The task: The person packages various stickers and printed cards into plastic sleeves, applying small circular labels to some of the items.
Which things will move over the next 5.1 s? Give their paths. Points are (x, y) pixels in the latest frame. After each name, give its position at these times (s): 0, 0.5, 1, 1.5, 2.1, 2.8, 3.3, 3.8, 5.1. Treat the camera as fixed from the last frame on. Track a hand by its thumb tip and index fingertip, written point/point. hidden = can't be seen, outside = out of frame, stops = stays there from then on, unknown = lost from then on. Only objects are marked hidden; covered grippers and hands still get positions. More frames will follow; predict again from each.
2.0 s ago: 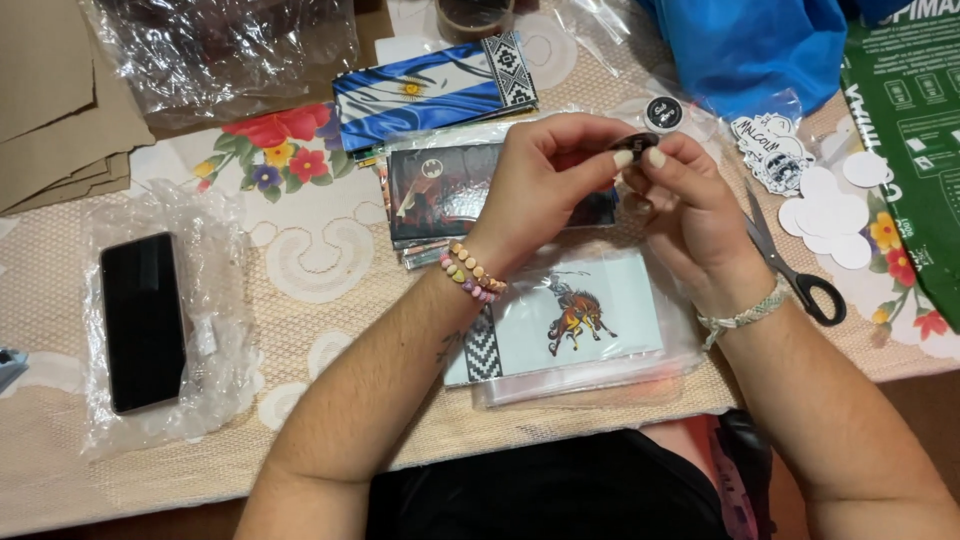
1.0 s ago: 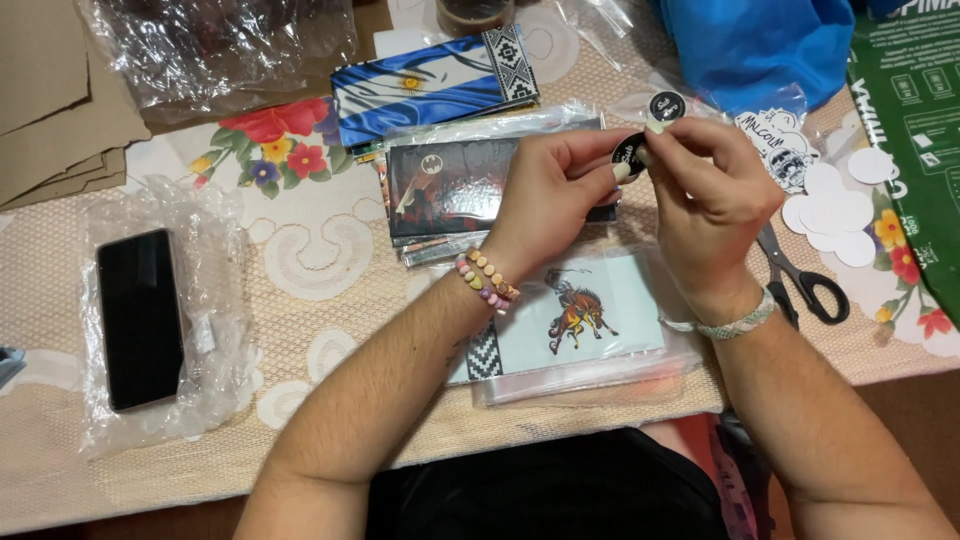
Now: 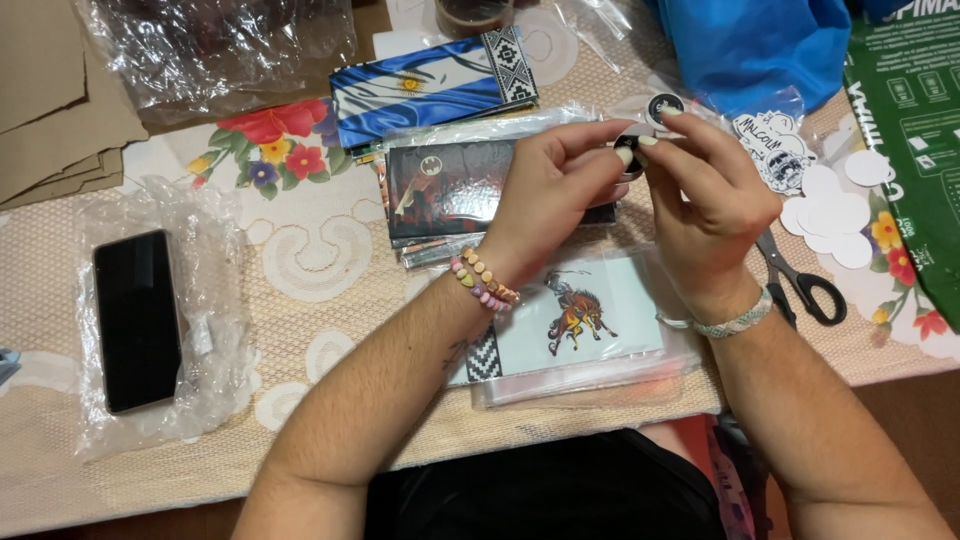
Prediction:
round black Sub Zero sticker: (629, 156) (606, 189) (888, 58) outside (694, 288) (669, 300) (691, 288) (639, 312) (623, 305)
round white sticker backing: hidden (594, 122) (732, 181) (844, 212) hidden hidden hidden hidden hidden
left hand: (624, 149)/(629, 125) (581, 115)/(581, 115) (695, 203)/(700, 183) (616, 330)/(618, 326) (590, 357)/(609, 330) (593, 351)/(608, 326) (585, 340)/(604, 321) (582, 335)/(598, 309) (595, 333)/(612, 306)
right hand: (644, 134)/(643, 140) (634, 186)/(630, 195) (779, 168)/(944, 84) (854, 217)/(957, 169) (692, 340)/(707, 305) (656, 357)/(692, 304) (664, 361)/(708, 309) (739, 308)/(661, 316) (680, 331)/(686, 275)

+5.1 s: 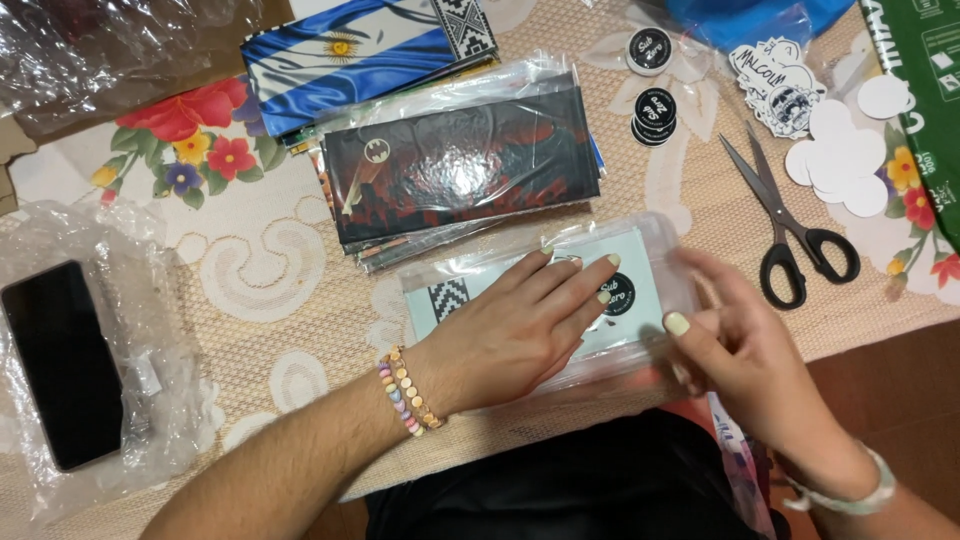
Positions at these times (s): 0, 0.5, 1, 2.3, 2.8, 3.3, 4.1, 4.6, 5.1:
round black Sub Zero sticker: (615, 294) (615, 294) (615, 294) (623, 203) (526, 136) (512, 188) hidden hidden hidden
horse rider card in clear sleeve: (535, 303) (535, 303) (535, 303) (523, 202) (425, 155) (393, 187) (404, 227) (518, 266) (478, 158)
left hand: (584, 331)/(600, 297) (577, 328)/(570, 320) (535, 312)/(492, 339) (373, 219)/(359, 182) (397, 226)/(393, 195) (428, 256)/(432, 224) (325, 241)/(338, 199) (355, 238)/(358, 196) (345, 222)/(317, 171)
right hand: (678, 320)/(681, 253) (605, 393)/(618, 281) (656, 312)/(688, 255) (659, 198)/(640, 192) (568, 113)/(534, 118) (547, 196)/(510, 174) (527, 289)/(498, 220) (581, 183)/(561, 156) (581, 163)/(566, 125)

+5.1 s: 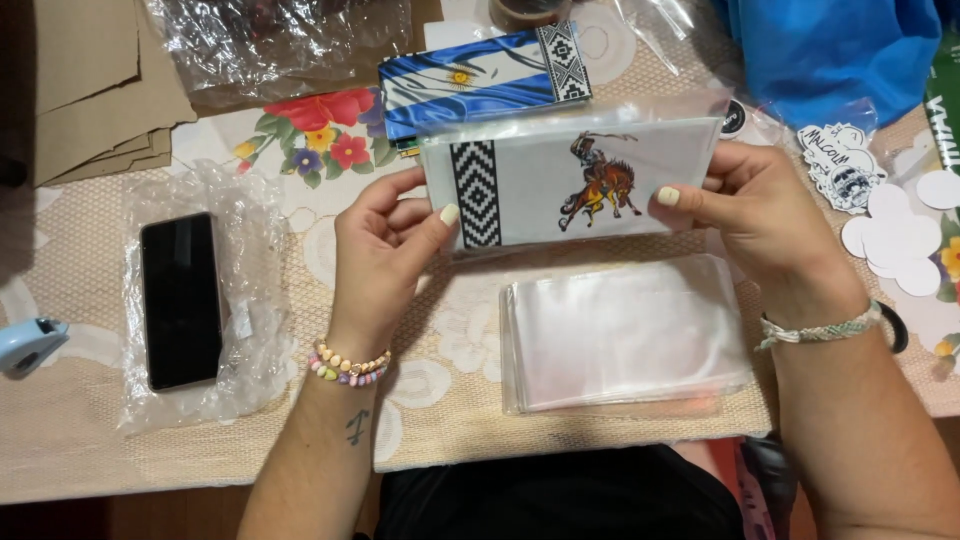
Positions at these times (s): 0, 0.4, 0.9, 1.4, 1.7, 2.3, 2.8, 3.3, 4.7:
horse rider card in clear sleeve: (570, 183) (567, 176) (553, 165) (546, 176) stops
empty clear plastic sleeve: (622, 333) (622, 333) (622, 333) (622, 333) (622, 333) (622, 333) (641, 346) (635, 326) (435, 352)
left hand: (451, 216)/(434, 172) (446, 210)/(439, 186) (440, 203)/(424, 170) (453, 218)/(435, 165) (497, 254)/(499, 249) (566, 395)/(574, 382) (675, 423)/(646, 399) (638, 378)/(623, 382) (416, 371)/(423, 365)
right hand: (658, 201)/(648, 168) (656, 194)/(649, 173) (655, 165)/(647, 147) (641, 178)/(669, 123) (680, 180)/(705, 131) (712, 420)/(668, 388) (744, 402)/(715, 387) (753, 383)/(725, 345) (488, 358)/(491, 336)

